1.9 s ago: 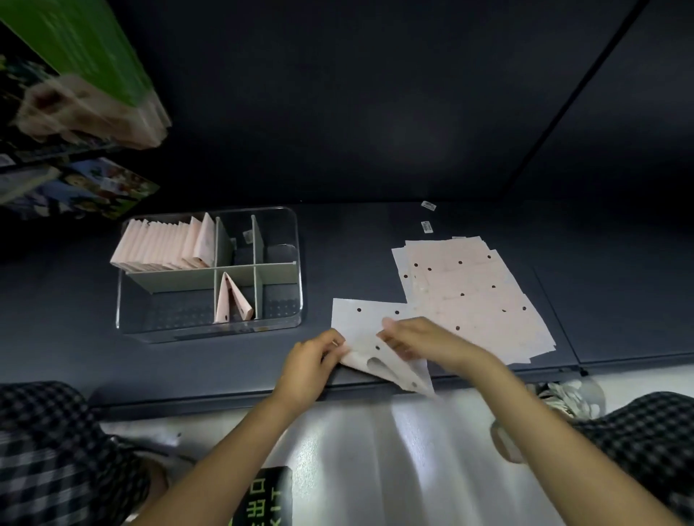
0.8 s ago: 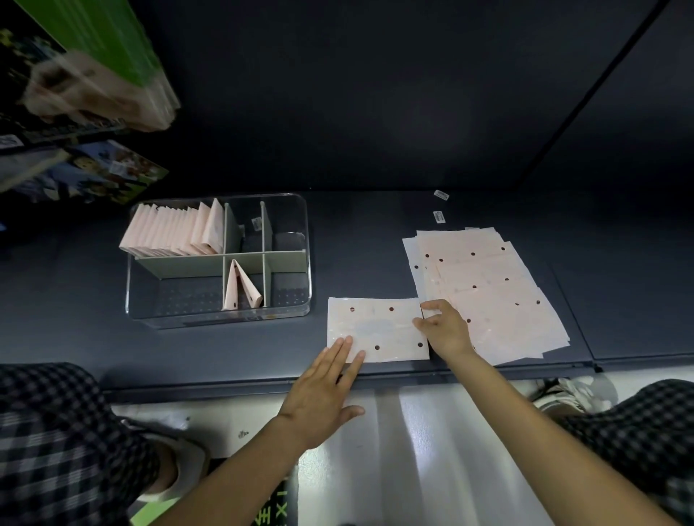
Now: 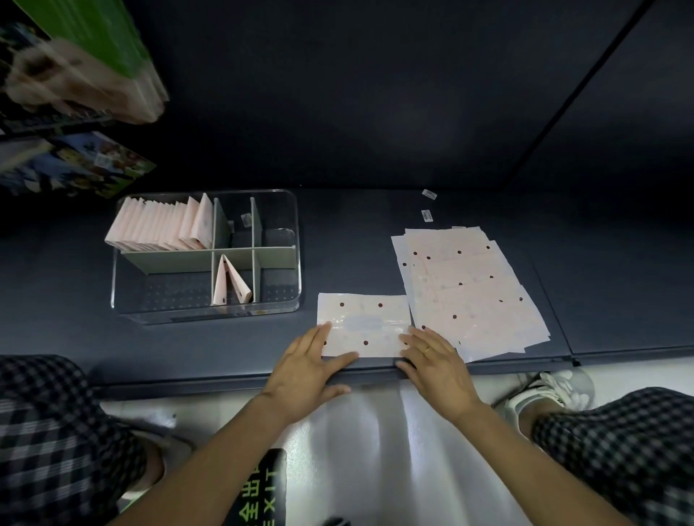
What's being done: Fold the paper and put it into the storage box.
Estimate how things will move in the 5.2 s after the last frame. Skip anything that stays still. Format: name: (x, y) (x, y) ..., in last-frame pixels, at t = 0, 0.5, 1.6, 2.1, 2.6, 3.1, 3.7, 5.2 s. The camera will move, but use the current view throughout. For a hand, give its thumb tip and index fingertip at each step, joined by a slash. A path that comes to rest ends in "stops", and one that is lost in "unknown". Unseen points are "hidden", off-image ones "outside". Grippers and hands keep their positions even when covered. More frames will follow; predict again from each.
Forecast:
pink dotted paper sheet: (365, 324) (367, 310) (365, 328) (360, 330) (359, 320) (359, 316) (357, 319) (244, 261)
folded pink dotted paper: (230, 279) (230, 279) (230, 279) (230, 279) (230, 279) (230, 279) (230, 279) (213, 266)
left hand: (351, 383)/(357, 344) (333, 332)/(326, 317) (368, 380)/(357, 349) (343, 363)/(354, 350) (344, 331)/(337, 318) (376, 385)/(362, 325) (379, 385)/(374, 332) (224, 280)/(221, 283)
right hand: (400, 354)/(407, 355) (409, 317)/(408, 319) (390, 346)/(407, 332) (378, 382)/(365, 328) (366, 327)/(372, 331) (363, 326)/(370, 329) (364, 307)/(354, 295) (252, 259)/(253, 259)

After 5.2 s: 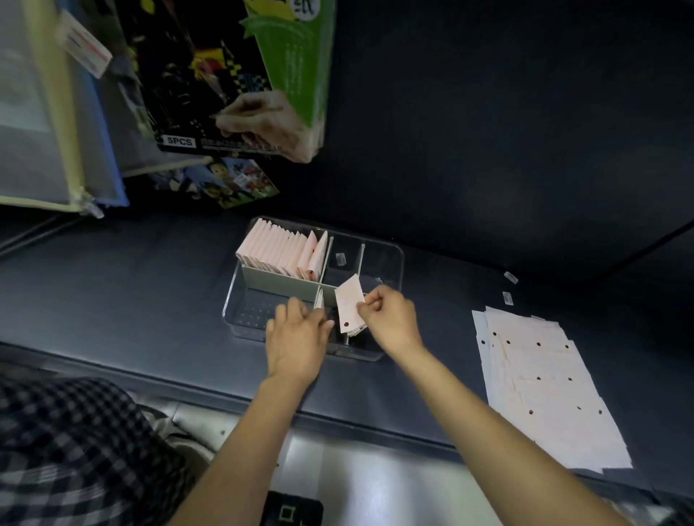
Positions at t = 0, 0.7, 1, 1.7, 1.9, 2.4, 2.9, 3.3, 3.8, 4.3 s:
pink dotted paper sheet: (350, 304) (324, 310) (326, 316) (338, 319) stops
pink dotted paper sheet: hidden hidden (554, 390) (575, 401) (565, 396) (489, 419) (464, 408) (455, 406) (460, 411) (463, 409)
folded pink dotted paper: (319, 299) (317, 304) (320, 308) (323, 316) stops
left hand: (328, 317)/(320, 317) (322, 330)/(324, 321) (317, 332)/(321, 329) (412, 425)/(416, 407) (427, 424)/(434, 403) (423, 416)/(427, 416) (419, 414)/(421, 389) (411, 487)/(418, 428) (417, 471)/(428, 422) (416, 426)/(414, 386)
right hand: (361, 304)/(362, 305) (335, 323)/(322, 327) (416, 351)/(406, 344) (536, 418)/(535, 421) (515, 393)/(511, 396) (451, 424)/(451, 412) (465, 390)/(471, 395) (465, 389)/(471, 385) (457, 479)/(461, 434) (476, 448)/(480, 444)

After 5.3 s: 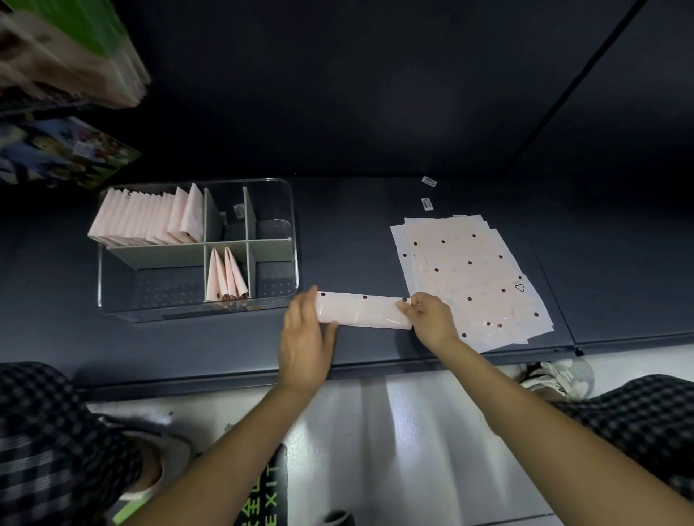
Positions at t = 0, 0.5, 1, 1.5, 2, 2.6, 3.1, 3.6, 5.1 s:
pink dotted paper sheet: (363, 310) (365, 311) (359, 312) (361, 310) (365, 314) (364, 314) (367, 311) (366, 308) (354, 345)
left hand: (332, 322)/(316, 289) (366, 356)/(363, 307) (363, 356)/(364, 310) (357, 353)/(358, 314) (354, 336)/(356, 327) (356, 336)/(355, 328) (353, 324)/(348, 325) (378, 364)/(369, 312) (340, 358)/(331, 344)
right hand: (400, 300)/(419, 315) (398, 296)/(412, 310) (358, 319)/(358, 289) (429, 351)/(408, 322) (361, 347)/(361, 349) (359, 341)/(356, 338) (375, 318)/(381, 321) (374, 318)/(380, 319) (362, 328)/(368, 335)

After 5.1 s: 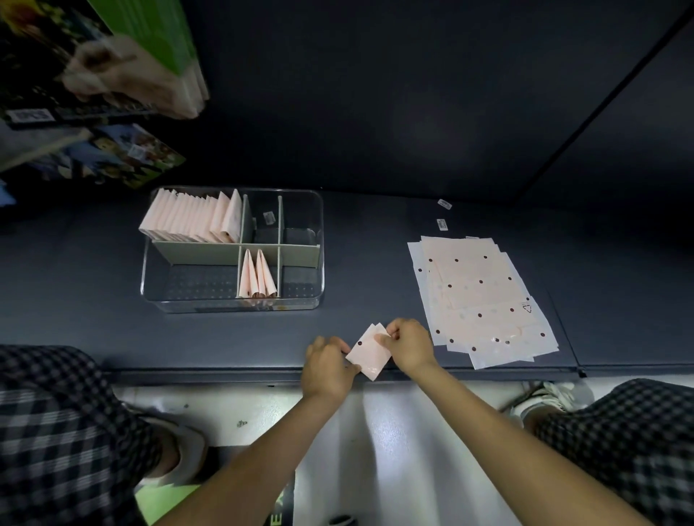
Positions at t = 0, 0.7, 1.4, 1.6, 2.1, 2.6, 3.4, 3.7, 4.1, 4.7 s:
pink dotted paper sheet: (265, 274) (265, 274) (248, 260) (248, 262) (247, 262) (252, 272) stops
pink dotted paper sheet: (370, 350) (321, 321) (273, 257) (259, 260) (261, 262) (265, 275) stops
pink dotted paper sheet: (487, 299) (487, 299) (487, 299) (487, 299) (487, 299) (487, 299) (488, 301) (478, 313) (396, 355) (375, 340)
folded pink dotted paper: (248, 274) (248, 274) (241, 260) (242, 261) (241, 260) (244, 269) stops
left hand: (357, 361)/(348, 348) (306, 307)/(309, 288) (253, 277)/(251, 275) (249, 285)/(250, 279) (249, 285)/(249, 273) (252, 287)/(248, 273) (353, 366)/(356, 339) (364, 363)/(367, 331) (369, 367)/(373, 354) (341, 340)/(329, 319)
right hand: (378, 335)/(385, 342) (327, 320)/(332, 323) (278, 256)/(284, 259) (261, 266)/(270, 265) (255, 262)/(272, 278) (294, 271)/(293, 284) (480, 337)/(470, 336) (459, 330)/(447, 331) (378, 340)/(378, 343) (419, 334)/(422, 326)

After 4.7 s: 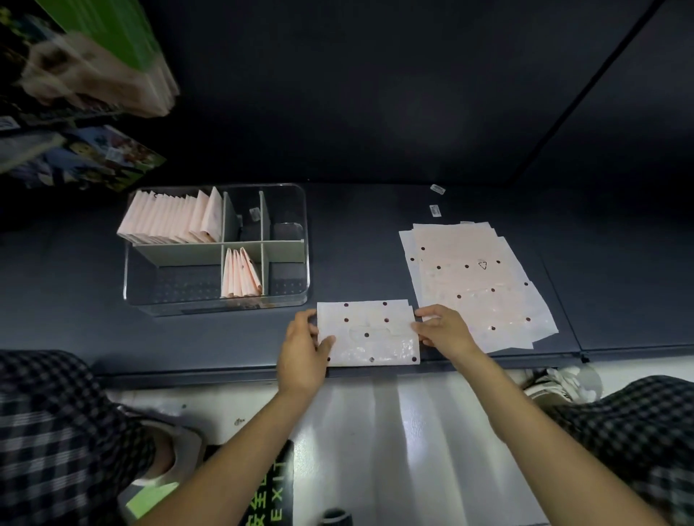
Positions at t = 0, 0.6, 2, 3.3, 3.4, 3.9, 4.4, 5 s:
pink dotted paper sheet: (368, 333) (365, 331) (368, 315) (365, 315) (358, 312) (367, 334) (365, 318) (365, 315)
left hand: (330, 335)/(318, 315) (359, 395)/(360, 344) (364, 339)/(357, 307) (366, 352)/(364, 318) (365, 351)/(362, 319) (344, 370)/(358, 356) (351, 330)/(347, 334) (383, 377)/(373, 324)
right hand: (412, 326)/(415, 317) (408, 315)/(409, 311) (399, 310)/(416, 315) (414, 335)/(405, 326) (398, 334)/(398, 335) (376, 389)/(366, 347) (375, 321)/(379, 331) (376, 314)/(379, 324)

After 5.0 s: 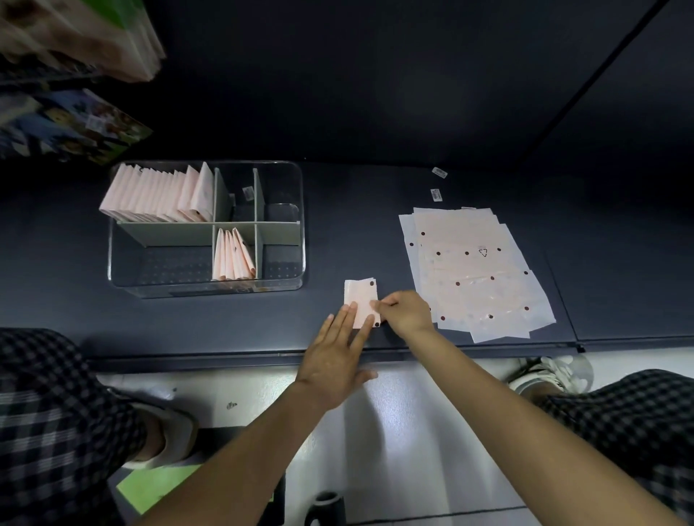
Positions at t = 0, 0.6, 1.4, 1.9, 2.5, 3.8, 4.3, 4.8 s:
pink dotted paper sheet: (362, 302) (361, 306) (338, 316) (264, 239) (248, 242) (249, 253) stops
pink dotted paper sheet: (474, 273) (474, 273) (474, 273) (474, 273) (474, 273) (474, 273) (473, 281) (389, 342)
folded pink dotted paper: (220, 255) (220, 255) (220, 255) (219, 240) (218, 240) (219, 255) stops
left hand: (379, 364)/(370, 311) (378, 368)/(376, 322) (319, 301)/(324, 293) (243, 256)/(230, 258) (228, 256)/(220, 257) (342, 320)/(346, 301) (349, 341)/(354, 303) (350, 344)/(348, 347)
right hand: (373, 300)/(375, 311) (366, 293)/(358, 283) (341, 315)/(337, 313) (271, 243)/(269, 247) (253, 245)/(252, 247) (461, 317)/(478, 303) (443, 298)/(444, 297) (362, 344)/(368, 326)

